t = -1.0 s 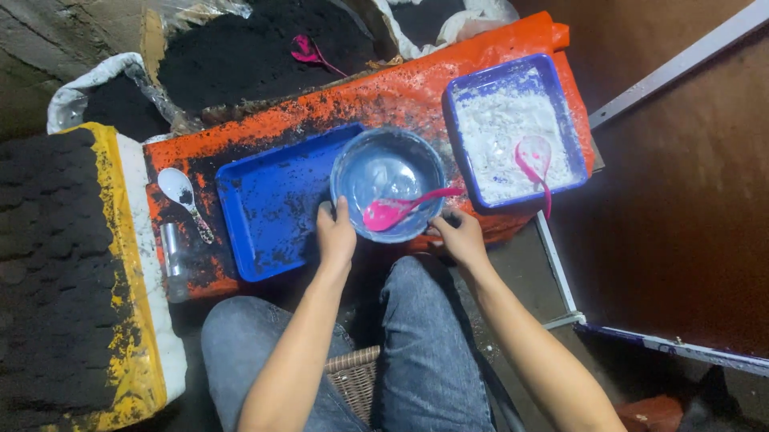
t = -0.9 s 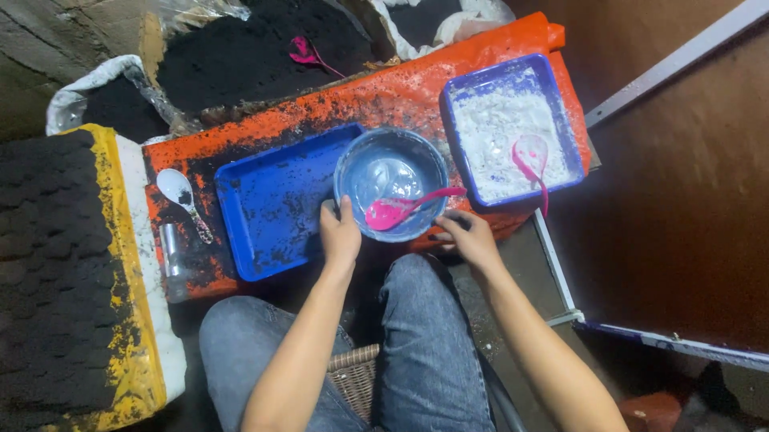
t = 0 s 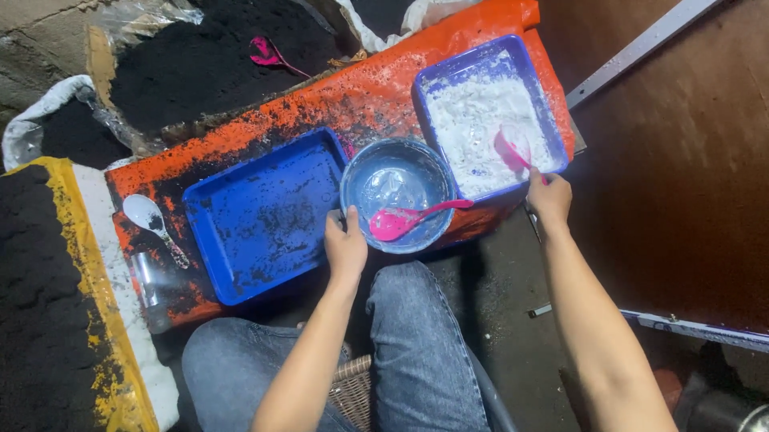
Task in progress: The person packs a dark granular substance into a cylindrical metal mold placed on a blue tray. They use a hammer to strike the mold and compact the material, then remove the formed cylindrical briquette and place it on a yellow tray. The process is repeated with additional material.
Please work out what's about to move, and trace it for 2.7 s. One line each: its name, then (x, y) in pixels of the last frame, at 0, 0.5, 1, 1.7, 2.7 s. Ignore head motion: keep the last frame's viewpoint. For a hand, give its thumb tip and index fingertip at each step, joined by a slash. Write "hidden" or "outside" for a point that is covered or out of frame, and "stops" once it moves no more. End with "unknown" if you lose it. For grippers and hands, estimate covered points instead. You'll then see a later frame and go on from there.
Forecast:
translucent pink plastic spoon: (515, 154) (533, 111) (517, 107) (522, 160) (479, 166)
right hand: (533, 167)/(539, 178) (549, 131)/(552, 133) (531, 123)/(537, 121) (537, 177)/(540, 178) (490, 165)/(494, 189)

